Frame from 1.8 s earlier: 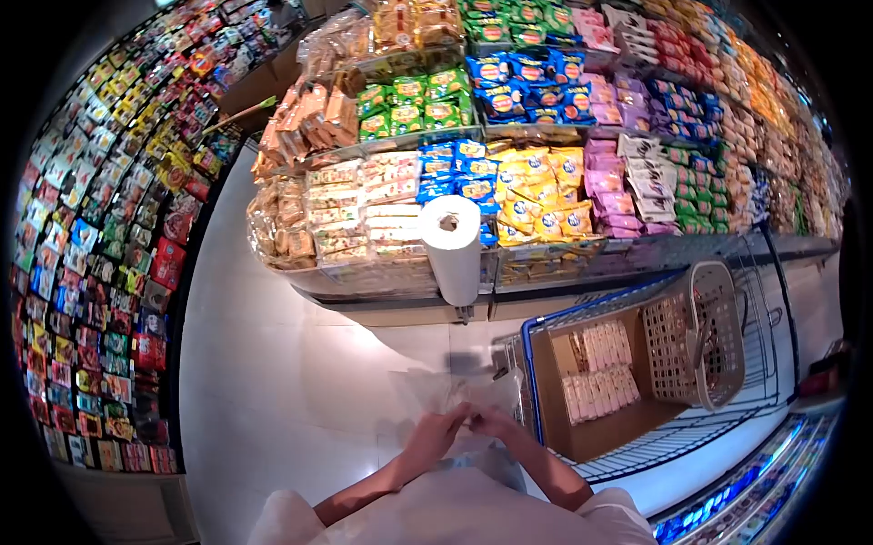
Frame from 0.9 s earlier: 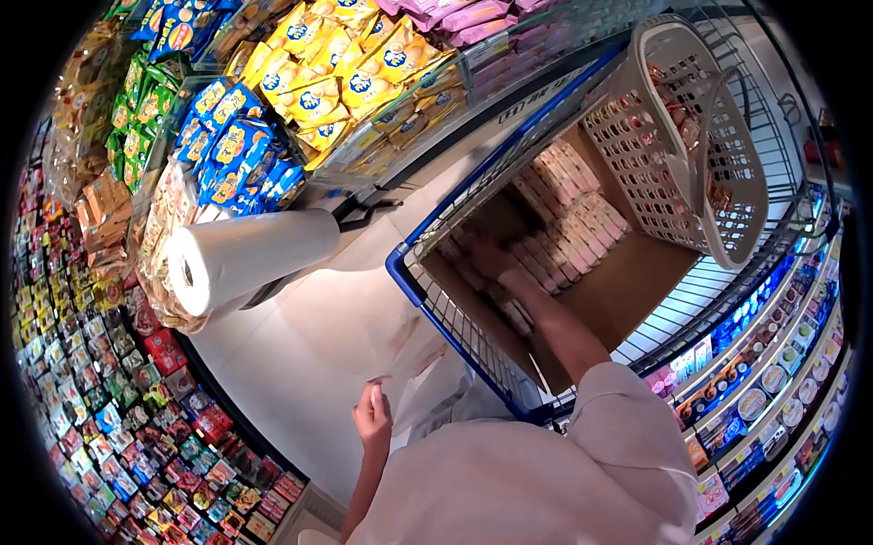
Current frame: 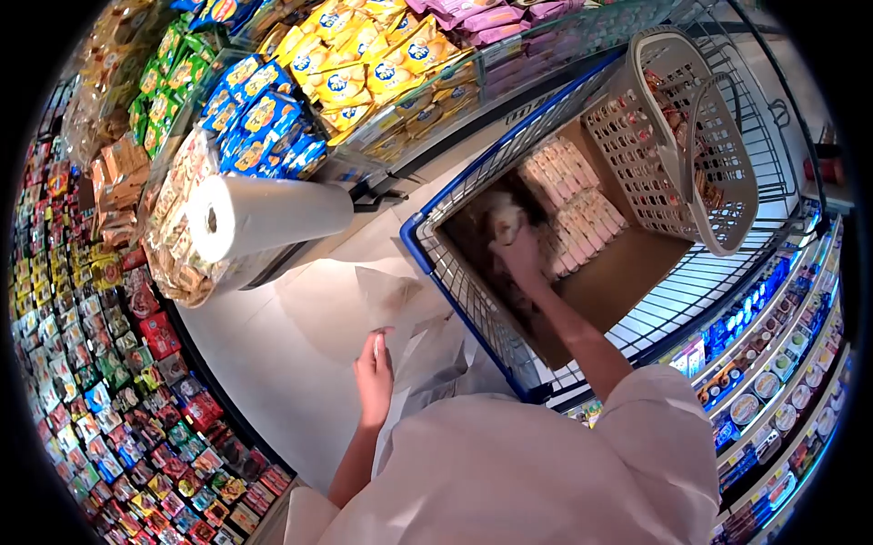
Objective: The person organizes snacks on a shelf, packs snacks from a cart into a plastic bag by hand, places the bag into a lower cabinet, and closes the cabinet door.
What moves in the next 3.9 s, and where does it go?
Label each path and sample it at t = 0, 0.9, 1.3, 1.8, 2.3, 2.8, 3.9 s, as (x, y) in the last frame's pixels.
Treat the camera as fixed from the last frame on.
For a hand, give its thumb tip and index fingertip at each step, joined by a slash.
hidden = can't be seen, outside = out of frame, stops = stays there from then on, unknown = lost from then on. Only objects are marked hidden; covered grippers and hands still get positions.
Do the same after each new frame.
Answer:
clear plastic bag: (409, 324) (354, 335) (401, 329) (407, 330) (403, 315) (391, 343) (411, 321)
first bunch of pink-white snack packs: (505, 222) (345, 361) (411, 332) (426, 327) (426, 322) (403, 349) hidden
second bunch of pink-white snack packs: hidden (474, 236) (474, 236) (469, 224) (475, 222) (503, 266) (426, 318)
left hand: (380, 337)/(392, 335) (311, 360)/(327, 353) (344, 347)/(360, 345) (364, 351)/(377, 349) (367, 341)/(379, 339) (344, 349)/(361, 346) (346, 335)/(362, 332)
right hand: (491, 239)/(512, 211) (373, 360)/(376, 346) (483, 228)/(489, 213) (464, 231)/(470, 209) (471, 229)/(466, 214) (500, 270)/(528, 214) (534, 168)/(541, 158)

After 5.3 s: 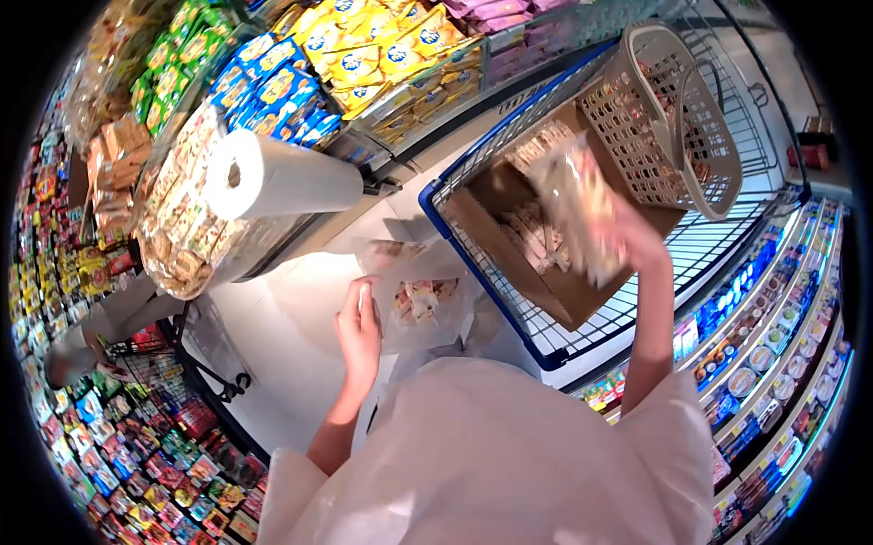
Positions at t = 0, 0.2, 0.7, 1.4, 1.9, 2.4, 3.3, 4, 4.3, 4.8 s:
clear plastic bag: (416, 293) (395, 295) (362, 334) (334, 339) (383, 324) (380, 298) (391, 292) (409, 283) (407, 277) (401, 286)
third bunch of pink-white snack packs: (580, 204) (430, 337) (362, 353) (352, 337) (411, 328) hidden hidden hidden hidden hidden
fourth bunch of pink-white snack packs: hidden hidden hidden hidden hidden (531, 236) (531, 236) (531, 224) (549, 231) (404, 294)
left hand: (364, 288)/(378, 284) (364, 312)/(371, 300) (316, 337)/(319, 326) (261, 342)/(265, 339) (303, 324)/(307, 323) (345, 309)/(347, 321) (350, 311)/(360, 322) (348, 300)/(363, 300) (342, 300)/(357, 294) (353, 321)/(370, 321)
right hand: (581, 228)/(570, 182) (439, 352)/(422, 323) (406, 331)/(409, 337) (423, 335)/(414, 319) (472, 347)/(467, 320) (381, 314)/(374, 280) (554, 213)/(550, 217) (532, 236)/(546, 228) (544, 246)/(540, 233) (373, 291)/(377, 297)

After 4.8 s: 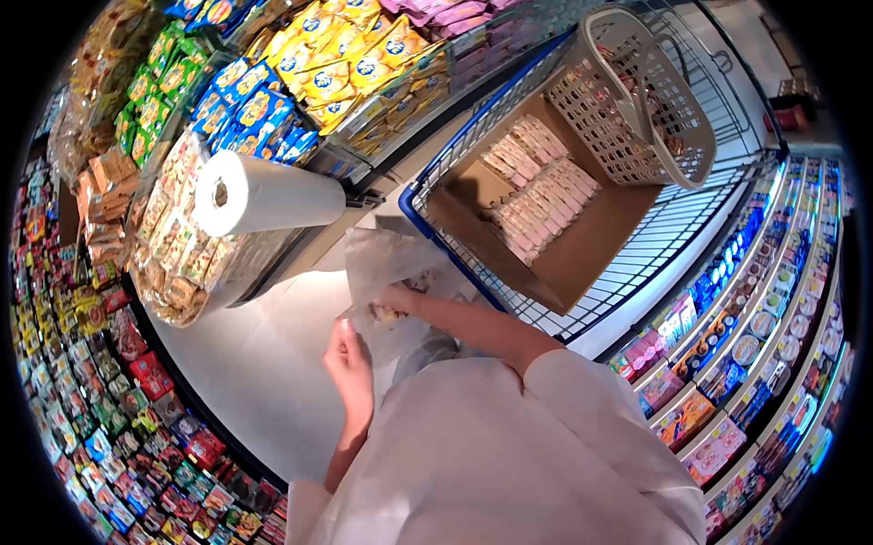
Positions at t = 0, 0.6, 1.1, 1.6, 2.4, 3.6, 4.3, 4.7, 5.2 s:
clear plastic bag: (389, 286) (426, 300) (432, 288) (400, 278) (371, 304) (413, 295) (372, 273) (331, 300) (344, 297)
fifth bunch of pink-white snack packs: (535, 139) (534, 132) (531, 136) (526, 217) (381, 328) hidden hidden hidden hidden
sixth bunch of pink-white snack packs: hidden hidden hidden hidden (484, 172) (516, 148) (520, 210) (368, 284) (341, 315)
left hand: (346, 324)/(363, 324) (371, 316)/(382, 316) (380, 299)/(390, 299) (347, 305)/(363, 314) (360, 347)/(361, 329) (358, 310)/(369, 307) (317, 294)/(336, 290) (337, 346)/(337, 322) (308, 323)/(316, 312)
right hand: (364, 298)/(368, 303) (530, 142)/(551, 130) (539, 140)/(543, 130) (525, 244)/(519, 193) (362, 329)/(359, 319) (509, 162)/(514, 139) (524, 227)/(522, 203) (377, 271)/(365, 276) (343, 286)/(349, 289)

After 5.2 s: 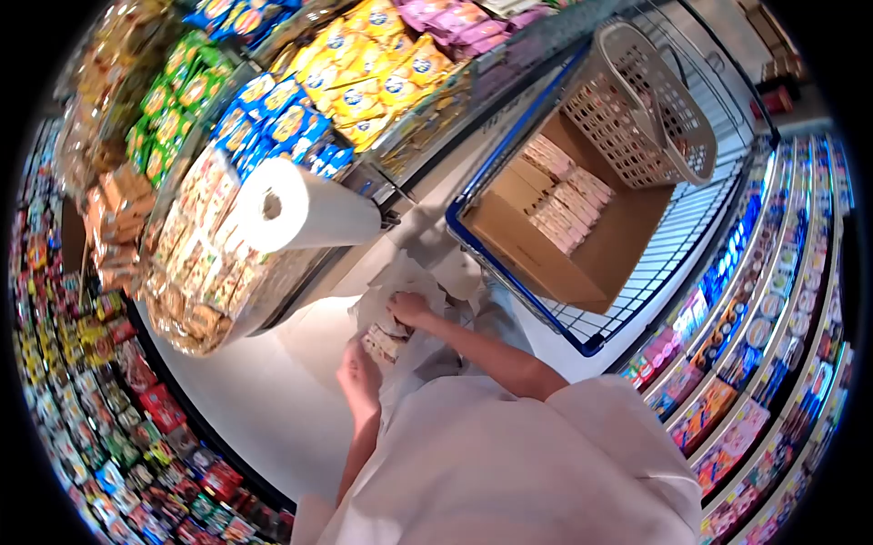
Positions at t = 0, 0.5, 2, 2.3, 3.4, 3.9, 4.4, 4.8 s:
clear plastic bag: (398, 313) (432, 291) (362, 340) (345, 367) (313, 406) (314, 390) (345, 386) (405, 345)
sixth bunch of pink-white snack packs: (386, 334) (439, 275) hidden hidden hidden hidden hidden hidden
seventh bunch of pink-white snack packs: (548, 157) (548, 141) (387, 367) (375, 355) (320, 405) hidden hidden hidden
left hand: (363, 342)/(368, 331) (372, 320)/(380, 312) (306, 351)/(319, 334) (354, 372)/(361, 358) (274, 445)/(282, 429) (336, 397)/(282, 390) (319, 391)/(292, 376) (323, 357)/(338, 360)
right hand: (385, 305)/(389, 308) (546, 146)/(555, 140) (379, 345)/(367, 361) (363, 328)/(353, 326) (344, 349)/(354, 360) (301, 371)/(327, 388) (327, 391)/(310, 384) (347, 347)/(348, 342)

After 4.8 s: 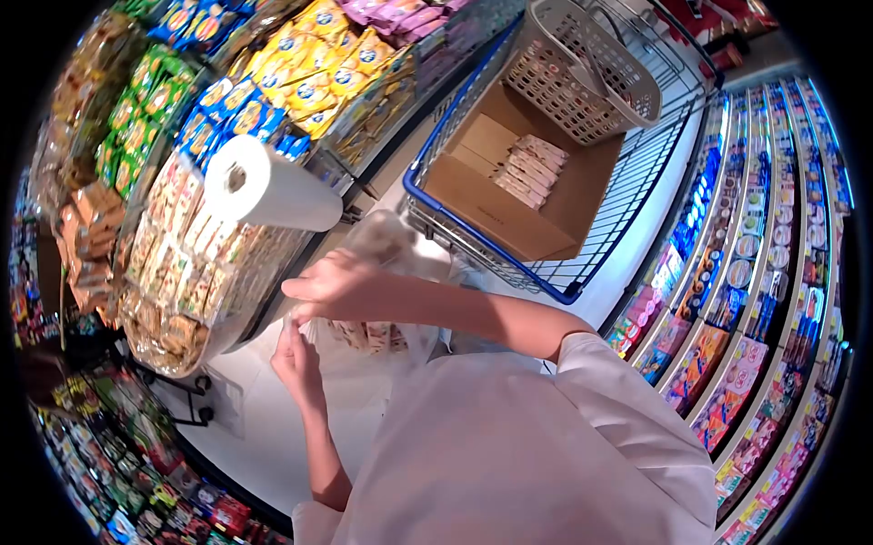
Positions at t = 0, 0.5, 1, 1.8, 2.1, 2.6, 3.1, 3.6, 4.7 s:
clear plastic bag: (375, 300) (393, 288) (415, 289) (411, 267) (398, 257) (390, 259) (341, 262) (318, 284) (396, 256)
eighth bunch of pink-white snack packs: (520, 188) (520, 188) (520, 188) (504, 176) (490, 178) (476, 167) (299, 238) (321, 285) (422, 223)
left hand: (295, 328)/(311, 330) (326, 333)/(340, 333) (351, 314)/(367, 321) (355, 290)/(365, 292) (342, 286)/(354, 287) (326, 290)/(344, 304) (282, 292)/(301, 282) (323, 308)/(321, 296) (336, 276)/(347, 278)
right hand: (316, 302)/(316, 296) (504, 180)/(509, 163) (490, 212)/(496, 188) (490, 201)/(481, 179) (472, 193)/(471, 174) (465, 176)/(471, 157) (373, 304)/(342, 250) (324, 310)/(332, 277) (509, 188)/(510, 150)

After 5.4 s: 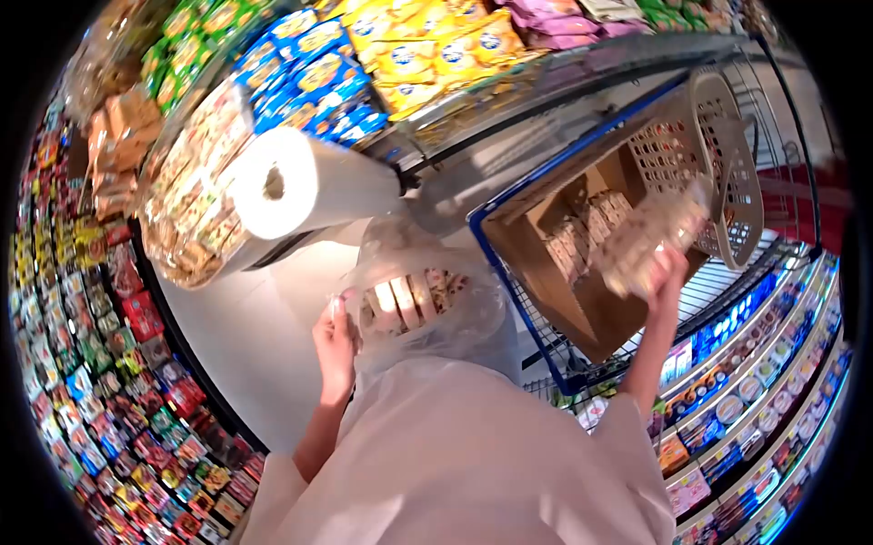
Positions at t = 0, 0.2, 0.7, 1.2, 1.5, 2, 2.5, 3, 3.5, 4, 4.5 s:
clear plastic bag: (416, 297) (387, 306) (335, 317) (314, 322) (321, 318) (279, 331) (271, 407) hidden (837, 317) (805, 227) (773, 190)
eighth bunch of pink-white snack packs: (406, 302) (379, 313) hidden hidden hidden hidden hidden hidden hidden hidden hidden
ninth bunch of pink-white snack packs: (652, 238) (551, 326) (382, 343) (339, 332) (326, 337) (286, 329) (265, 410) hidden hidden hidden hidden
left hand: (338, 300)/(357, 295) (321, 306)/(344, 298) (331, 360)/(333, 346) (277, 340)/(299, 332) (253, 339)/(275, 331) (220, 324)/(233, 314) (212, 402)/(229, 393) unknown
right hand: (660, 247)/(658, 221) (550, 340)/(550, 260) (355, 349)/(369, 299) (336, 322)/(349, 291) (388, 317)/(407, 305) (357, 351)/(375, 378) (388, 467)/(421, 493) unknown

